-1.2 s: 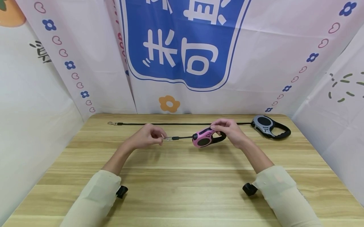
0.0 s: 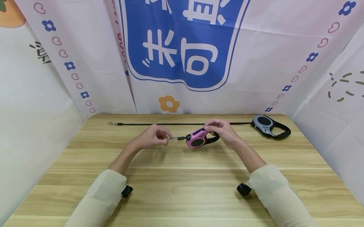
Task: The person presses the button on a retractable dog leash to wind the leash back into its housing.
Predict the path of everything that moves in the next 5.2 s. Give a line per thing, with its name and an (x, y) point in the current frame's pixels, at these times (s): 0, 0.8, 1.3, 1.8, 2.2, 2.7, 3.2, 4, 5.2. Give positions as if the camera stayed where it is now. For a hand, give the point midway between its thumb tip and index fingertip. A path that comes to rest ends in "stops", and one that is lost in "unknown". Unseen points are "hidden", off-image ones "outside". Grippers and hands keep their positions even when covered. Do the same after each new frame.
pink retractable dog leash: (199, 138) (198, 137) (198, 136) (199, 137) (200, 137) (199, 143) (198, 148) (197, 153) (202, 164)
left hand: (165, 140) (167, 139) (167, 139) (172, 142) (172, 144) (163, 143) (159, 145) (155, 148) (153, 145)
right hand: (200, 128) (199, 126) (199, 126) (201, 126) (202, 126) (200, 131) (199, 137) (198, 143) (203, 167)

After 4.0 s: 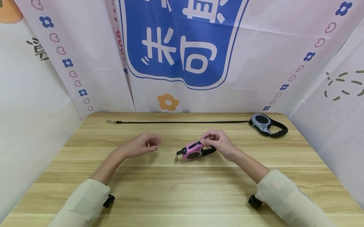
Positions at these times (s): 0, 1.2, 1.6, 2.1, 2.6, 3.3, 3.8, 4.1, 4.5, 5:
pink retractable dog leash: (196, 151) (200, 162) (201, 165) (201, 168) stops
left hand: (154, 146) (153, 143) (150, 143) (148, 142) (146, 141) (139, 136) (129, 131) (123, 128) (116, 126) (112, 123)
right hand: (197, 141) (202, 165) (203, 170) (204, 174) (206, 176) (213, 160) (227, 146) (240, 142) (252, 139) (264, 134)

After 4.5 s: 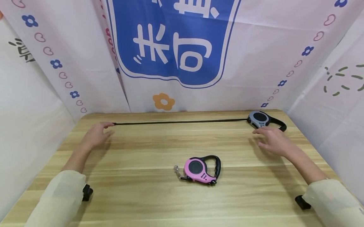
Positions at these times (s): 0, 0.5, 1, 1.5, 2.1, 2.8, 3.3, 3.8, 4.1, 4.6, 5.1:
left hand: (110, 128) (105, 125) (105, 125) (105, 125) (101, 130) (99, 136) (96, 133) (92, 129) (88, 129) stops
right hand: (250, 138) (263, 133) (264, 132) (264, 133) (264, 134) (261, 135) (263, 131) (266, 124) (266, 122) (272, 118) (277, 116)

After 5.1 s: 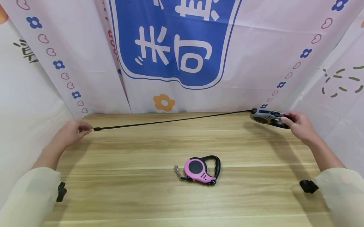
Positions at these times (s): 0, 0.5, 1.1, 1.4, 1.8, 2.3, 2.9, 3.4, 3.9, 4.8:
gray retractable dog leash: (266, 117) (268, 122) (267, 125) (268, 127) (269, 128) (269, 129) (271, 128) (270, 128) stops
left hand: (87, 130) (82, 127) (79, 125) (79, 126) (79, 126) (80, 128) (77, 130) (76, 129) (77, 130) (80, 129)

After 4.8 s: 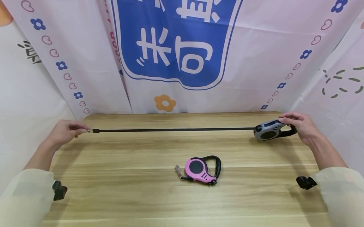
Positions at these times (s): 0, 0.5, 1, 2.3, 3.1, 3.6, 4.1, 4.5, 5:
gray retractable dog leash: (270, 131) (267, 131) (264, 131) (257, 132) (254, 131) (251, 131) (250, 130) (248, 130) (247, 129)
left hand: (82, 129) (85, 130) (87, 130) (93, 129) (96, 128) (100, 127) (101, 127) (104, 128) (105, 128)
right hand: (274, 118) (271, 118) (268, 119) (259, 119) (256, 119) (254, 118) (253, 118) (251, 118) (250, 117)

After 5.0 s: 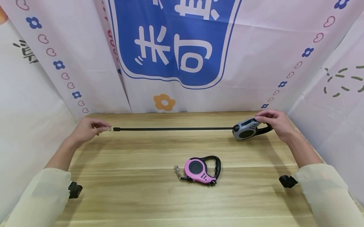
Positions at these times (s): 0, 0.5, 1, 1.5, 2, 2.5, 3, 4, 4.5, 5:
gray retractable dog leash: (247, 129) (246, 129) (244, 129) (243, 129) (241, 129) (239, 130) (237, 130) (235, 129) (233, 129) (232, 129)
left hand: (104, 128) (106, 127) (106, 128) (109, 127) (109, 127) (109, 127) (110, 126) (115, 126) (116, 127) (118, 127)
right hand: (250, 117) (248, 117) (246, 118) (245, 117) (243, 117) (241, 118) (239, 117) (237, 117) (235, 117) (233, 117)

